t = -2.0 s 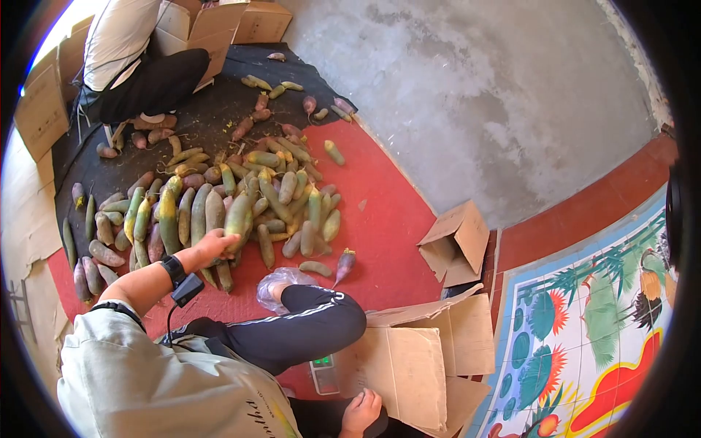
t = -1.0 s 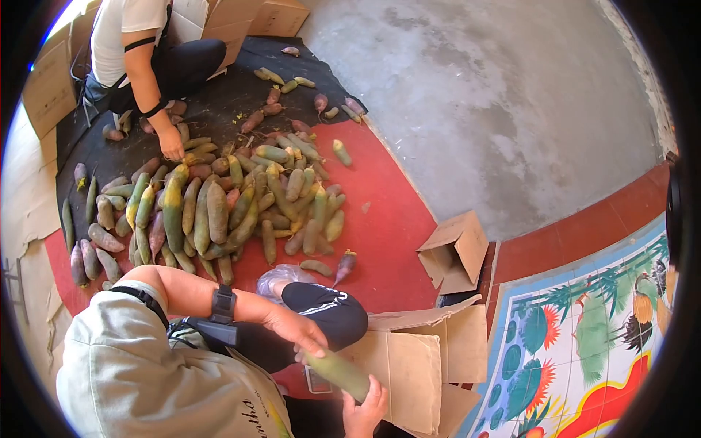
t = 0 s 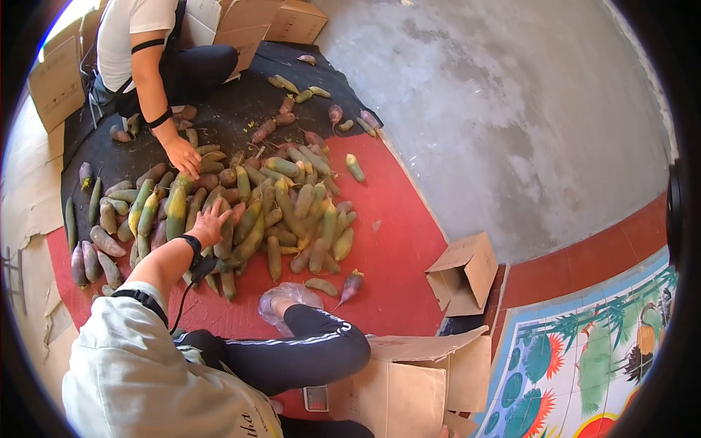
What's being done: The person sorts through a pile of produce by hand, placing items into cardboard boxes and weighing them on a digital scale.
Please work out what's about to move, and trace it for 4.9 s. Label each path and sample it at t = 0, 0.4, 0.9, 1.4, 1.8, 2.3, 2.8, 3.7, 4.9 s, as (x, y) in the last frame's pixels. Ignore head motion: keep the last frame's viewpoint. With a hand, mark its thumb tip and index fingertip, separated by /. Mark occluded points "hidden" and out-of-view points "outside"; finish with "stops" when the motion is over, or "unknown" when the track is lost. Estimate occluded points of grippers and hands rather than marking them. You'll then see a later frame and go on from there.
thick brownish-green radish: (222, 227) (222, 227) (222, 227) (226, 231) (225, 231) (217, 241) (221, 252) (357, 412) hidden
right hand: (448, 425)/(452, 429) (443, 424)/(440, 425) (446, 423)/(440, 428) (450, 423)/(441, 432) (448, 426)/(444, 431) (448, 430)/(447, 433) outside (345, 431)/(388, 418) (443, 420)/(442, 417)

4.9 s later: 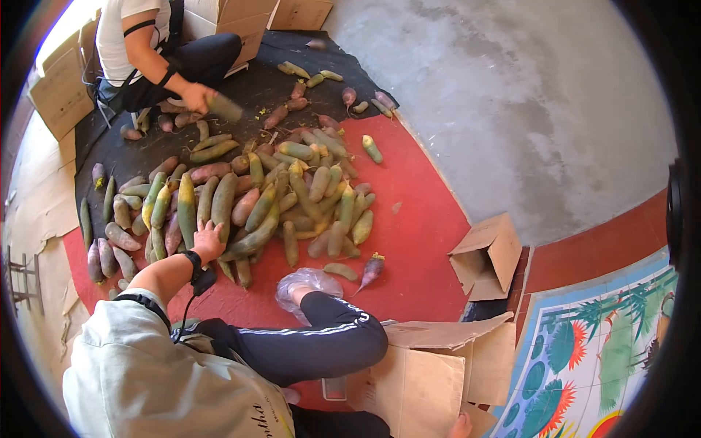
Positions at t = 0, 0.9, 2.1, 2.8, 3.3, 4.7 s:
large green radish with yellow top: (186, 210) (187, 207) (187, 232) (216, 255) (374, 358) hidden
left hand: (222, 247)/(220, 222) (192, 223)/(185, 197) (197, 222)/(194, 202) (221, 242)/(217, 222) (329, 271)/(329, 262) (415, 378)/(448, 346)
right hand: (462, 413)/(461, 409) (462, 410)/(454, 422) (443, 427)/(455, 427) outside (384, 424)/(424, 421) (455, 421)/(458, 415)

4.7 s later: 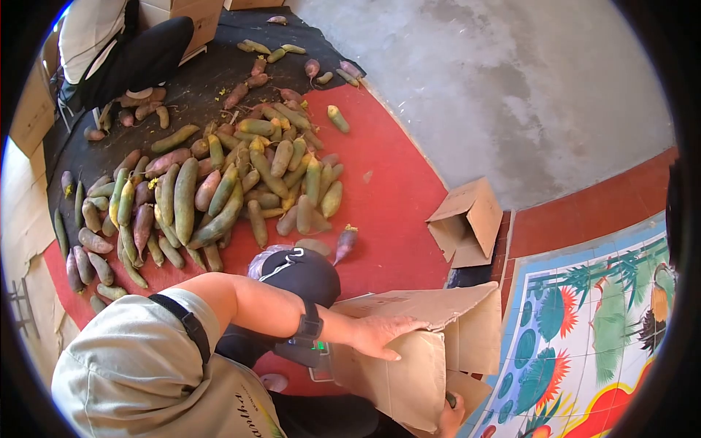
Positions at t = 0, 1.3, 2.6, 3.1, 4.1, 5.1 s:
left hand: (394, 358)/(427, 322) (383, 333)/(408, 298) (206, 217)/(209, 193) (175, 235)/(170, 218) (229, 251)/(230, 206) (257, 290)/(283, 221)
right hand: (445, 398)/(448, 392) (414, 422)/(428, 420) (374, 418)/(378, 416) (373, 416)/(378, 415) (362, 395)/(377, 391) (337, 363)/(381, 342)

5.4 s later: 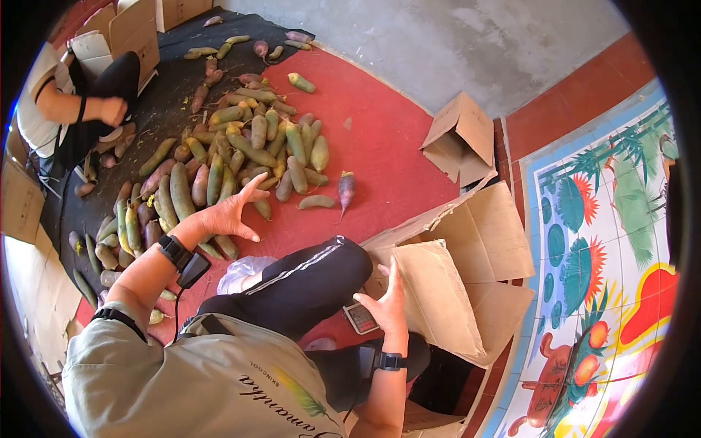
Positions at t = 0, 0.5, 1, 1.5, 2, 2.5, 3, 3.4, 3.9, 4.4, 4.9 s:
left hand: (259, 245)/(264, 172) (248, 243)/(254, 173) (246, 239)/(249, 169) (244, 237)/(247, 169) (251, 237)/(254, 171) (256, 240)/(259, 176) (258, 242)/(262, 177) (256, 242)/(257, 175) (256, 242)/(256, 175) (247, 230)/(249, 152) (259, 233)/(273, 156)
right hand: (358, 297)/(396, 258) (353, 294)/(389, 254) (350, 293)/(387, 252) (346, 290)/(381, 249) (343, 286)/(377, 247) (340, 284)/(375, 246) (339, 285)/(375, 247) (340, 287)/(375, 248) (342, 288)/(377, 249) (347, 283)/(386, 236) (357, 287)/(394, 242)

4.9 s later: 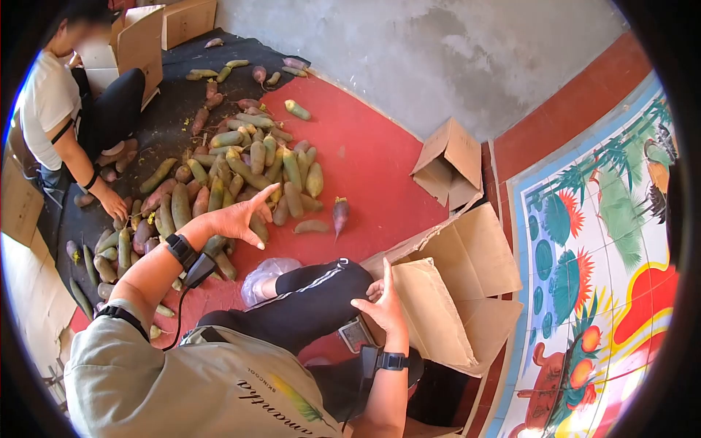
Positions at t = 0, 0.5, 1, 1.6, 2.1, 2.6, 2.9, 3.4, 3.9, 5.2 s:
plump pink radish: (202, 201) (202, 201) (202, 201) (202, 201) (202, 201) (202, 201) (202, 201) (202, 199) (200, 205) (340, 273)
left hand: (263, 252)/(275, 182) (271, 258)/(290, 195) (267, 262)/(287, 201) (214, 258)/(207, 234) (202, 254)/(201, 240) (216, 213)/(208, 193) (220, 202)/(209, 191) (209, 202)/(196, 187) (212, 225)/(209, 211) (313, 237)/(335, 252)
right hand: (352, 303)/(387, 261) (354, 308)/(388, 264) (353, 309)/(387, 263) (354, 303)/(383, 265) (355, 303)/(382, 267) (354, 303)/(381, 268) (356, 301)/(381, 270) (353, 296)/(375, 271) (350, 293)/(371, 266) (347, 304)/(370, 275)

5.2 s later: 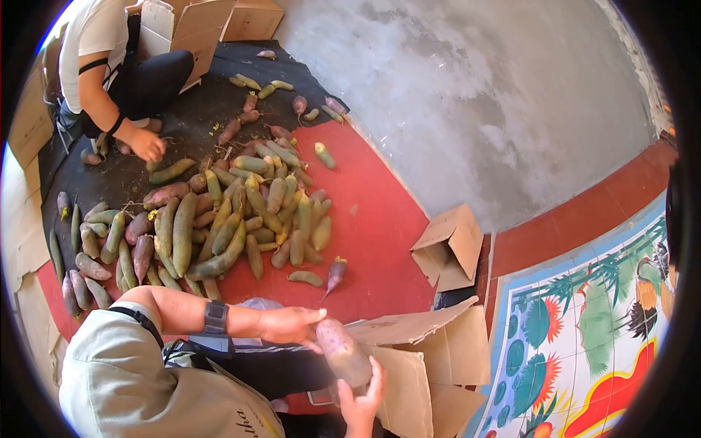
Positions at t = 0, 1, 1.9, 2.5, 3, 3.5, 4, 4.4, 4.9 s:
long curved green radish: (225, 257) (225, 257) (234, 249) (241, 250) hidden hidden hidden hidden hidden
left hand: (325, 312)/(340, 329) (202, 279)/(200, 256) (222, 258)/(226, 245) (227, 239)/(232, 239) (245, 290)/(254, 242) (264, 320)/(294, 257) (263, 322)/(298, 260) (264, 316)/(297, 253) (260, 312)/(294, 249)
right hand: (342, 381)/(370, 361) (441, 391)/(447, 391) (444, 391)/(439, 398) (441, 398)/(450, 395) (359, 389)/(394, 369) (333, 385)/(373, 355) stops

